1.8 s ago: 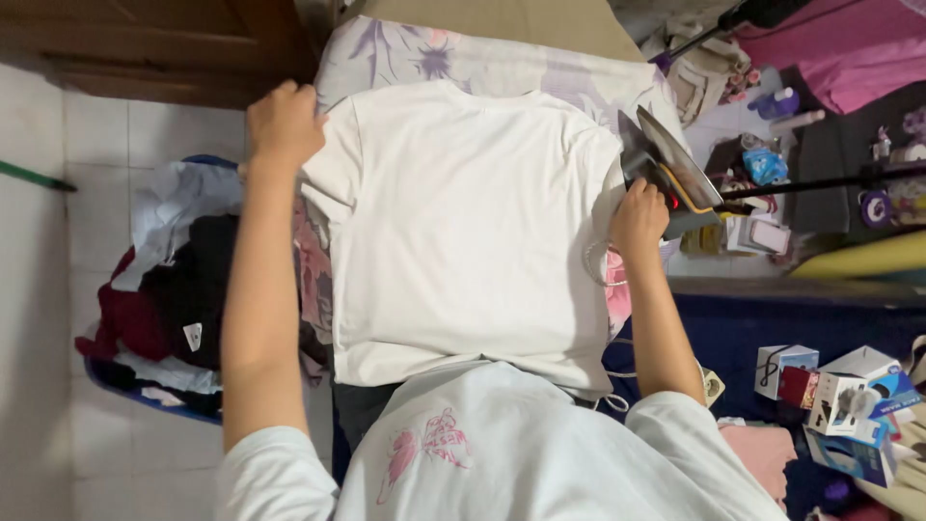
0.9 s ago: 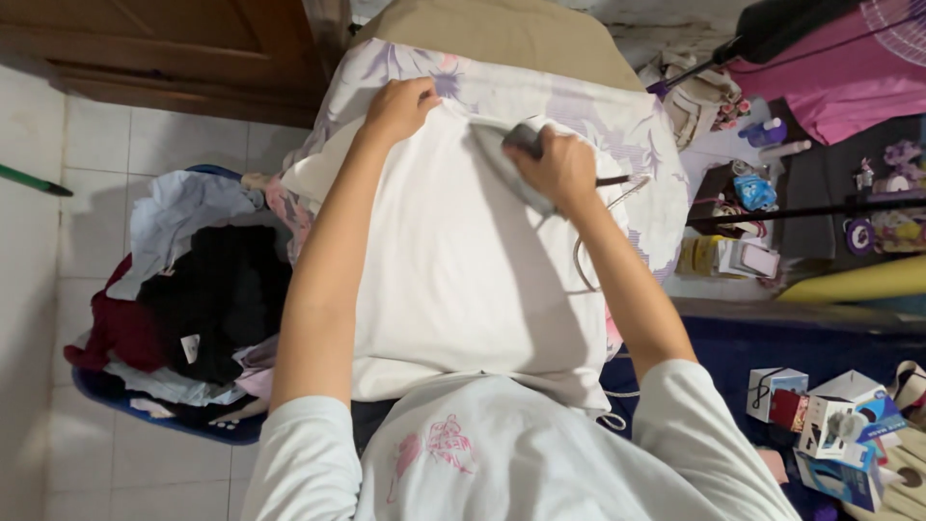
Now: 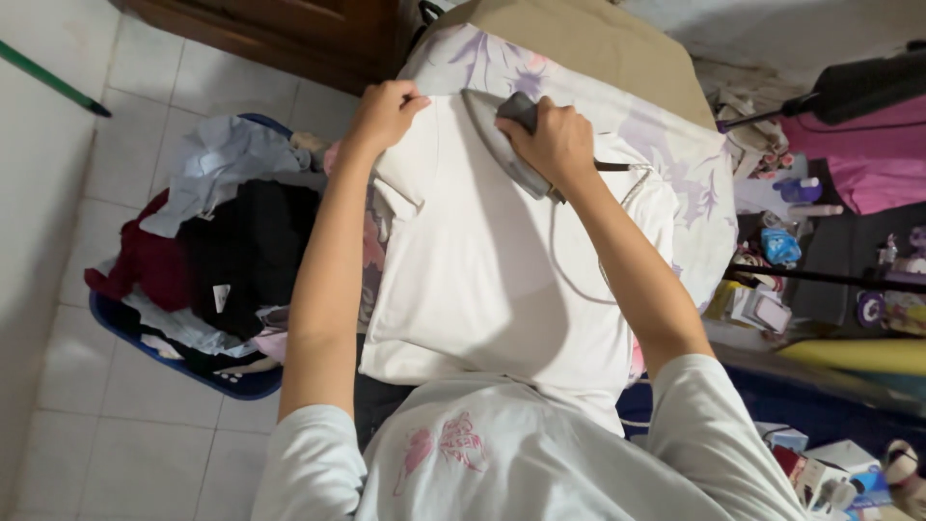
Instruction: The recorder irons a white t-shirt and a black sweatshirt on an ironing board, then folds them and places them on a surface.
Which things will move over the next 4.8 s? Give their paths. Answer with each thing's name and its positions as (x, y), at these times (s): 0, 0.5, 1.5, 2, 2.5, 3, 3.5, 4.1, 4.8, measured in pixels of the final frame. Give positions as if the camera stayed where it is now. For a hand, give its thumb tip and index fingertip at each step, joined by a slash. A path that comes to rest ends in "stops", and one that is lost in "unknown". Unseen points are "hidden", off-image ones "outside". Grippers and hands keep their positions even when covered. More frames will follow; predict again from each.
white t-shirt: (499, 249) (498, 253) (486, 250) (472, 237) (486, 229) (496, 229) (520, 246) (537, 264) (511, 249)
gray clothes iron: (517, 140) (531, 146) (453, 147) (506, 214) (461, 261) (501, 265) (682, 304) (651, 320) (583, 315)
left hand: (431, 98)/(416, 102) (400, 152)/(385, 142) (381, 129)/(369, 133) (370, 198)/(346, 197) (379, 229)/(371, 236) (381, 230)/(376, 234) (416, 224)/(401, 230) (578, 189)/(580, 159) (655, 229)/(670, 221)
right hand: (498, 122)/(543, 125) (514, 124)/(559, 132) (449, 110)/(476, 114) (509, 191)/(533, 193) (453, 254)/(482, 240) (493, 258)/(524, 250) (697, 282)/(708, 298) (660, 297)/(677, 311) (553, 315)/(576, 306)

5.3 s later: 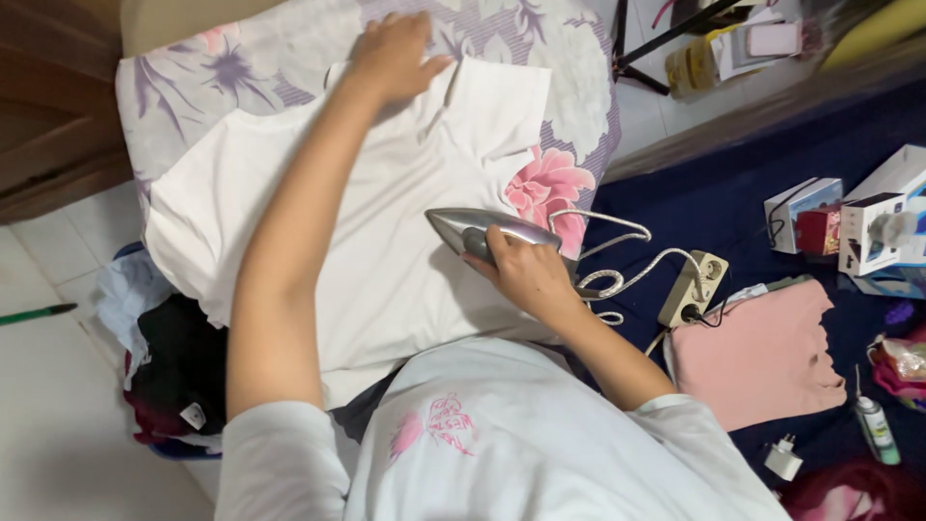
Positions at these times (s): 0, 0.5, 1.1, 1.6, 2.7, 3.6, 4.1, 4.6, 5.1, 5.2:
white t-shirt: (388, 224) (391, 229) (393, 223) (379, 224) (374, 229) (355, 249) (357, 242) (370, 237) (367, 255) (364, 257)
gray clothes iron: (492, 242) (487, 244) (458, 230) (374, 151) (381, 162) (260, 207) (322, 195) (478, 297) (550, 143) (551, 78)
left hand: (453, 60)/(430, 17) (404, 53)/(387, 45) (398, 28)/(380, 29) (378, 39)/(353, 45) (310, 37)/(305, 63) (197, 128)/(178, 135) (201, 127)/(182, 132) (221, 182)/(182, 173) (190, 229)/(176, 232) (188, 242)/(172, 241)
right hand: (465, 258)/(494, 239) (497, 228)/(531, 216) (487, 200)/(521, 196) (404, 88)/(442, 94) (417, 80)/(458, 92) (303, 141)/(347, 119) (361, 105)/(406, 105) (519, 224)/(556, 220) (596, 91)/(633, 66) (586, 42)/(628, 17)

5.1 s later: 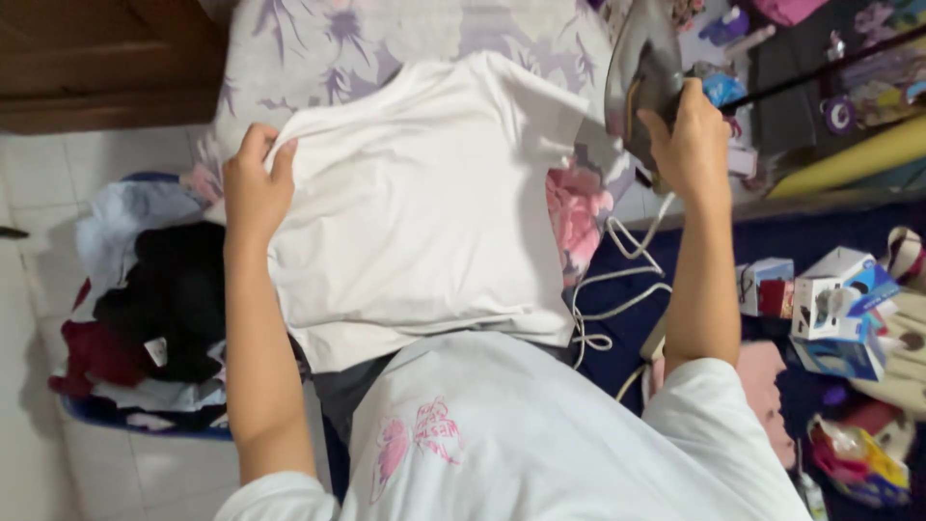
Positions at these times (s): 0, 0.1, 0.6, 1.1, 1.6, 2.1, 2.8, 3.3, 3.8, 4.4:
white t-shirt: (427, 210) (424, 210) (435, 226) (478, 232) (455, 246) (447, 213) (324, 227) (377, 234) (317, 132) (392, 187)
gray clothes iron: (647, 94) (643, 61) (588, 29) (593, 16) (585, 38) stops
left hand: (291, 139)/(276, 139) (286, 148)/(270, 146) (261, 221)/(229, 185) (435, 205)/(439, 160) (465, 173)/(441, 78) (500, 185)/(396, 22) outside outside unknown
right hand: (641, 115)/(674, 98) (635, 84)/(670, 71) (588, 49)/(605, 37) (584, 50)/(606, 23) (541, 199)/(525, 203) (385, 213)/(388, 175) (592, 227)/(603, 196) (744, 131)/(753, 127) (757, 182)/(759, 174) (594, 279)/(583, 269)

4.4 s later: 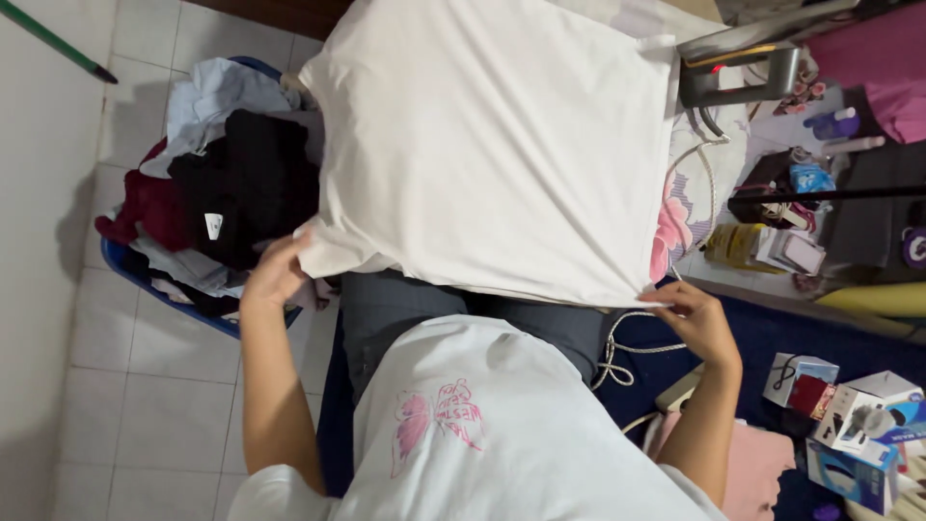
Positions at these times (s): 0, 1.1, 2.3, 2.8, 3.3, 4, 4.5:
white t-shirt: (492, 152) (483, 112) (470, 119) (478, 157) (470, 154) (472, 148) (482, 159)
left hand: (307, 237)/(311, 218) (315, 173)/(306, 174) (250, 163)/(241, 175) (296, 193)/(288, 203) (334, 185)/(340, 186) (342, 134)/(324, 105) outside/(348, 17)
right hand: (654, 310)/(647, 296) (647, 214)/(667, 212) (649, 203)/(665, 225) (590, 216)/(608, 208) (408, 215)/(422, 214) (461, 194)/(459, 173) (642, 131)/(644, 105)

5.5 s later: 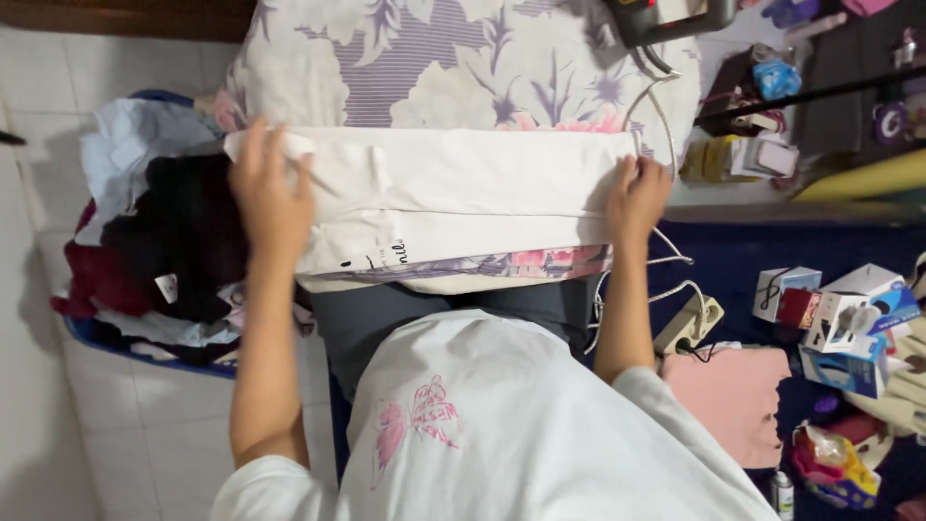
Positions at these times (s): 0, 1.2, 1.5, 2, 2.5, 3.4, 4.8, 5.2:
white t-shirt: (456, 195) (494, 186) (494, 193) (394, 193) (404, 189) (533, 122) (472, 175) (473, 175)
left hand: (311, 161)/(287, 132) (583, 220)/(583, 165) (579, 232)/(585, 186) (307, 167)/(355, 134) (296, 167)/(278, 122) (452, 110)/(482, 92) (514, 230)/(499, 176) (514, 233)/(504, 180)
right hand: (632, 160)/(640, 159) (741, 192)/(730, 173) (720, 192)/(726, 169) (436, 183)/(442, 136) (462, 191)/(483, 149) (532, 129)/(561, 97) (541, 168)/(545, 152) (606, 161)/(612, 151)

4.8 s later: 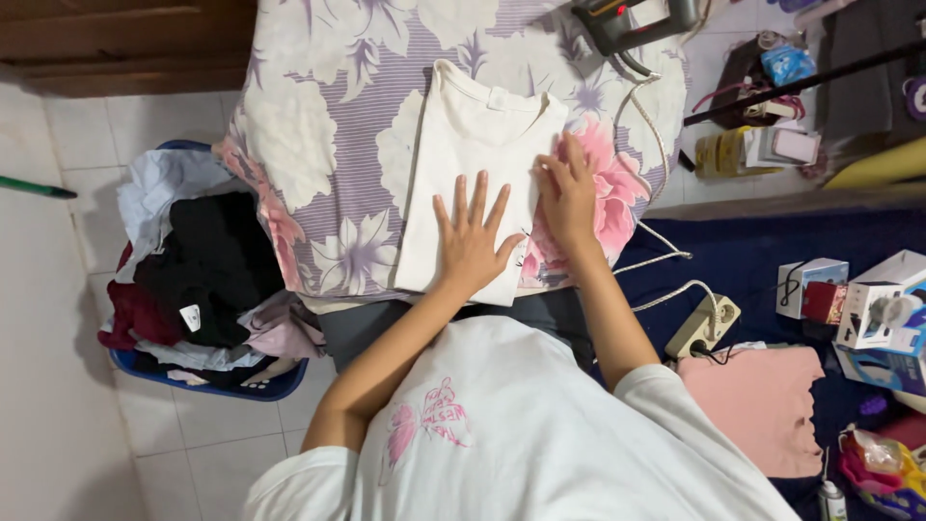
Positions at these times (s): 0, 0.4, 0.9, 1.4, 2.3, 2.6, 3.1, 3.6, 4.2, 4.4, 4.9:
white t-shirt: (475, 185) (475, 185) (477, 184) (469, 187) (470, 190) (469, 191) (590, 264) (701, 391) (708, 335) (716, 347) (699, 367)
left hand: (520, 235)/(500, 183) (521, 238)/(506, 187) (520, 238)/(505, 189) (508, 239)/(497, 192) (424, 188)/(417, 191) (432, 189)/(433, 172) (584, 240)/(591, 210) (707, 344)/(715, 335) (671, 323)/(689, 293) (660, 336)/(683, 315) (670, 382)/(680, 343)
right hand: (543, 172)/(545, 156) (607, 158)/(614, 147) (567, 131)/(571, 114) (557, 100)/(563, 98) (532, 194)/(506, 201) (505, 203)/(506, 184) (646, 283)/(648, 258) (758, 425)/(757, 409) (704, 380)/(706, 382) (715, 394)/(731, 401) (683, 394)/(710, 393)

